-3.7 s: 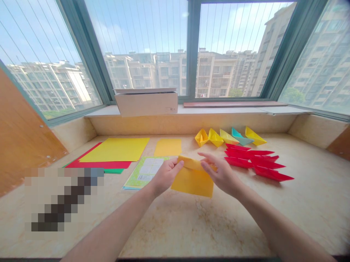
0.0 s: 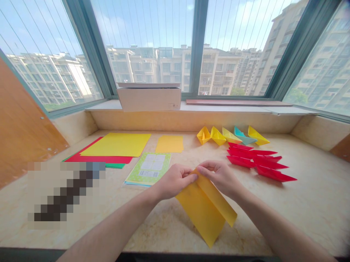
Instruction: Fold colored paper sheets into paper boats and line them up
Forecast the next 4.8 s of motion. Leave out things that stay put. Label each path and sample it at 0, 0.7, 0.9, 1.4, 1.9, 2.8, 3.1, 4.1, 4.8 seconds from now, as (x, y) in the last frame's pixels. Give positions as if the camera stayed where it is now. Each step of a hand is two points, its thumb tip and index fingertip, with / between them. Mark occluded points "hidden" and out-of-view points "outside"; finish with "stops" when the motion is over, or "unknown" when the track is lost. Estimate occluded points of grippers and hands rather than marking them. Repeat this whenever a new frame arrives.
yellow origami paper sheet: (207, 206) (197, 183) (194, 172) (195, 176) (195, 173) (203, 182) (197, 205) (195, 175) (187, 170)
left hand: (200, 176)/(194, 185) (190, 161)/(191, 164) (184, 155)/(185, 159) (187, 158)/(187, 161) (187, 156)/(187, 160) (180, 154)/(187, 159) (198, 182)/(197, 188) (194, 166)/(196, 162) (186, 160)/(188, 157)
right hand: (198, 170)/(196, 174) (200, 175)/(206, 181) (207, 160)/(205, 171) (208, 162)/(203, 171) (206, 160)/(208, 169) (210, 158)/(213, 167) (200, 172)/(200, 178) (200, 165)/(198, 156) (193, 180)/(186, 161)

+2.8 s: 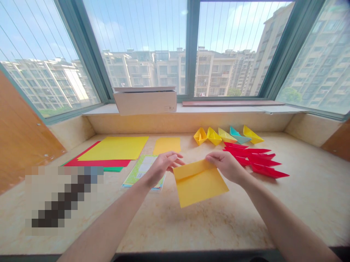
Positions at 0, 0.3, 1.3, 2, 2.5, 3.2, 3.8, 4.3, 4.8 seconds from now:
yellow origami paper sheet: (200, 182) (193, 204) (191, 175) (184, 170) (187, 169) (189, 171) (188, 170) (187, 171) (193, 172)
left hand: (177, 155)/(183, 160) (194, 182)/(194, 187) (190, 167)/(192, 162) (183, 161)/(184, 158) (184, 160)/(188, 160) (183, 158)/(180, 156) (181, 156)/(182, 156) (179, 155)/(178, 160) (186, 160)/(186, 161)
right hand: (205, 158)/(209, 166) (196, 172)/(196, 178) (196, 165)/(194, 156) (190, 180)/(183, 162) (193, 171)/(187, 163) (195, 171)/(187, 163) (194, 172)/(186, 160) (193, 173)/(188, 158) (196, 172)/(194, 168)

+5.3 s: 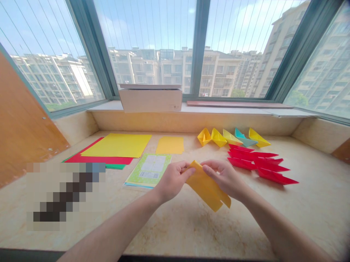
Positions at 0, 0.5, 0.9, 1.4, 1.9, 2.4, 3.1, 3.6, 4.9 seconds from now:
yellow origami paper sheet: (206, 186) (211, 197) (200, 183) (199, 180) (196, 169) (195, 164) (197, 164) (198, 166) (203, 162)
left hand: (198, 170)/(201, 170) (201, 174)/(202, 182) (192, 162)/(194, 166) (192, 163)/(192, 167) (186, 154)/(185, 160) (183, 152)/(184, 157) (191, 160)/(187, 157) (192, 162)/(188, 160) (188, 163)/(192, 160)
right hand: (202, 168)/(201, 174) (201, 167)/(200, 173) (198, 172)/(200, 181) (198, 171)/(207, 183) (204, 162)/(208, 177) (207, 160)/(207, 173) (208, 160)/(205, 165) (207, 161)/(206, 165) (216, 158)/(216, 158)

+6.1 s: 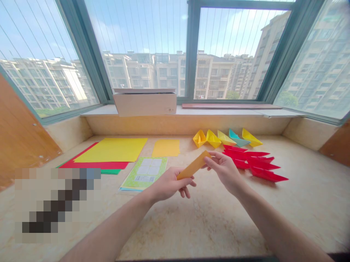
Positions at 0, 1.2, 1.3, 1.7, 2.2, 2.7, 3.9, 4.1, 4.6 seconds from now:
yellow origami paper sheet: (194, 166) (195, 155) (195, 155) (191, 164) (190, 168) (190, 181) (185, 174) (187, 171) (190, 180)
left hand: (195, 181)/(195, 181) (181, 159)/(182, 164) (181, 158)/(181, 164) (180, 163)/(178, 166) (191, 174)/(190, 185) (185, 170)/(198, 178) (188, 171)/(196, 169) (190, 174)/(197, 166) (198, 178)/(198, 181)
right hand: (204, 158)/(200, 157) (204, 158)/(200, 160) (204, 159)/(201, 160) (199, 174)/(194, 171) (194, 185)/(194, 189) (192, 197)/(193, 208) (192, 187)/(192, 203) (195, 180)/(193, 200) (197, 167)/(193, 176)

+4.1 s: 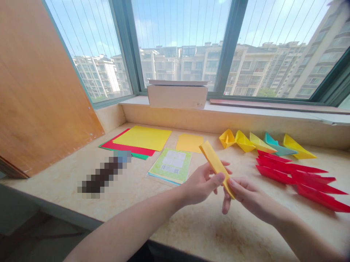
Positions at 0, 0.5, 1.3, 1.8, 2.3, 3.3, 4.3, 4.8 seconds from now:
yellow origami paper sheet: (218, 170) (219, 180) (224, 194) (225, 192) (228, 191) (223, 187) (222, 189) (221, 195)
left hand: (226, 174)/(230, 167) (231, 180)/(227, 183) (232, 184)/(227, 189) (233, 187)/(231, 185) (227, 172)/(230, 178) (222, 166)/(223, 169) (227, 172)/(226, 174) (227, 177)/(220, 182)
right hand: (228, 180)/(222, 201) (230, 167)/(222, 175) (223, 174)/(222, 175) (227, 173)/(224, 169) (229, 173)/(224, 170) (231, 179)/(220, 168) (227, 171)/(222, 170) (225, 172)/(222, 173)

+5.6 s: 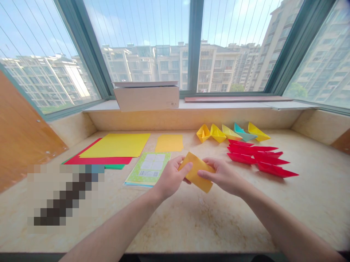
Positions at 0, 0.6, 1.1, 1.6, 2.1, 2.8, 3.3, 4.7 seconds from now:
yellow origami paper sheet: (196, 172) (200, 172) (198, 170) (197, 171) (200, 173) (199, 177) (199, 179) (193, 175)
left hand: (195, 164)/(195, 165) (202, 179)/(202, 176) (201, 174)/(201, 171) (202, 172)/(202, 172) (204, 172)/(202, 175) (205, 178)/(201, 179) (204, 181)/(201, 182) (200, 173)/(201, 170)
right hand: (198, 172)/(197, 171) (203, 163)/(203, 151) (205, 159)/(200, 165) (202, 164)/(200, 165) (199, 166)/(202, 161) (197, 168)/(196, 175) (195, 169)/(197, 175) (197, 174)/(186, 163)

